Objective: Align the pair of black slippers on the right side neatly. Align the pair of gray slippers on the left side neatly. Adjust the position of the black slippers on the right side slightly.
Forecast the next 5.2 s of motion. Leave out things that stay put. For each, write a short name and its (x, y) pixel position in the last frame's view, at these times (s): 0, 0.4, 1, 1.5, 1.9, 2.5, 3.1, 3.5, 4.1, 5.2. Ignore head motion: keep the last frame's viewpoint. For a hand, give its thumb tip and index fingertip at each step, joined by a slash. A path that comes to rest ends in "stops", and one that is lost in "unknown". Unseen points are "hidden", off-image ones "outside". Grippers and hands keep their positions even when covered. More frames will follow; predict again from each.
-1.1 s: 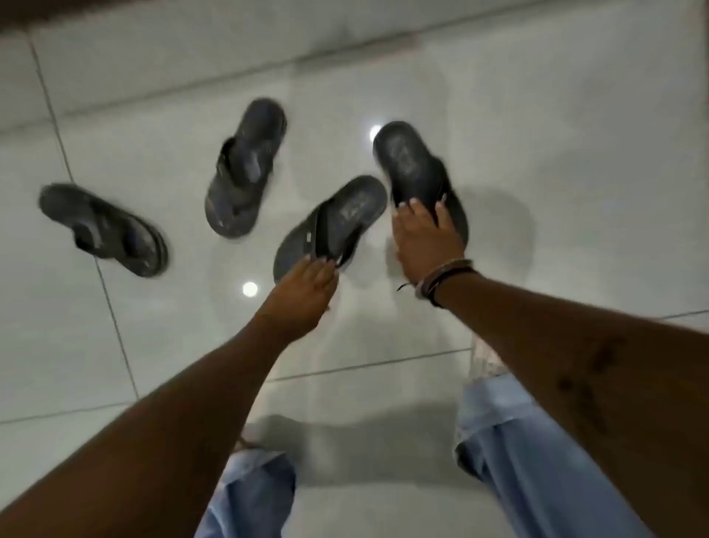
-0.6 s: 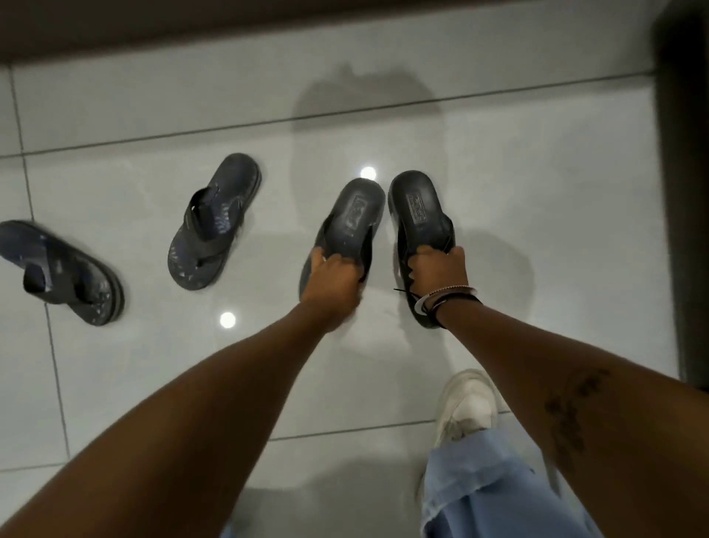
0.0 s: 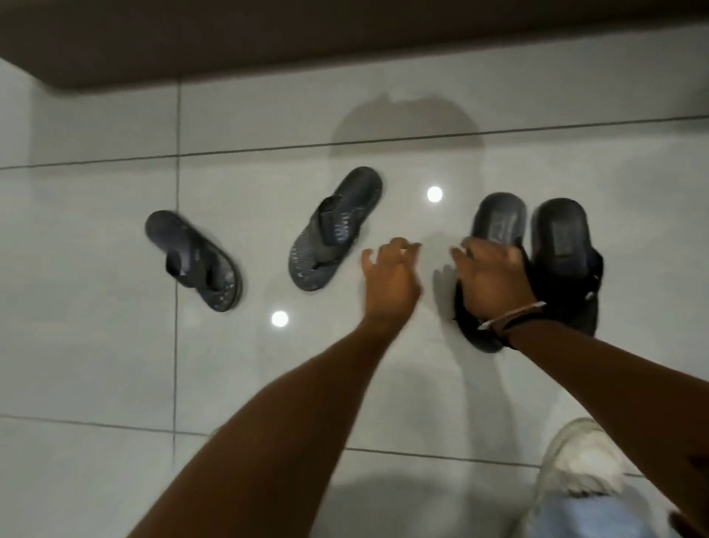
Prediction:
black slipper with metal stud: (492, 270) (492, 270) (492, 270) (492, 270) (492, 270) (492, 270) (492, 270) (486, 271) (513, 218) (482, 207)
black slipper with metal stud: (565, 273) (565, 273) (565, 273) (565, 273) (565, 273) (565, 273) (565, 273) (561, 273) (583, 225) (547, 213)
gray patterned slipper: (335, 228) (326, 229) (320, 233) (241, 238) (240, 294) (244, 284) stops
gray patterned slipper: (195, 261) (187, 262) (247, 259) (291, 283) (295, 282) (299, 292) (288, 278) (288, 278) (288, 278) (291, 284)
left hand: (404, 269)/(417, 248) (182, 294)/(180, 274) (234, 287)/(239, 278) (277, 343)/(287, 316) (201, 378)/(202, 365) (238, 314)/(240, 310) (245, 296)/(245, 304) (349, 276)/(338, 266) (415, 273)/(414, 235) (270, 282)/(257, 288)
right hand: (469, 282)/(458, 253) (325, 258)/(325, 242) (319, 253)/(319, 244) (236, 259)/(232, 251) (241, 322)/(235, 314) (297, 314)/(292, 309) (303, 296)/(307, 284) (503, 282)/(525, 285) (555, 212)/(558, 216) (359, 317)/(369, 269)

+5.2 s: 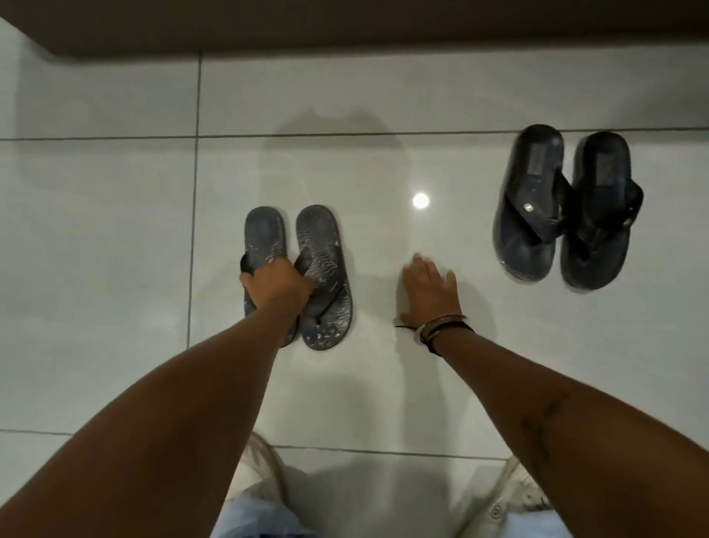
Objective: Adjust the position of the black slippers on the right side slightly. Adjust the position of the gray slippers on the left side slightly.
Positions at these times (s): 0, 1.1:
gray patterned slipper: (268, 275) (246, 200)
gray patterned slipper: (323, 277) (294, 209)
left hand: (308, 274)/(292, 280) (277, 191)/(259, 197)

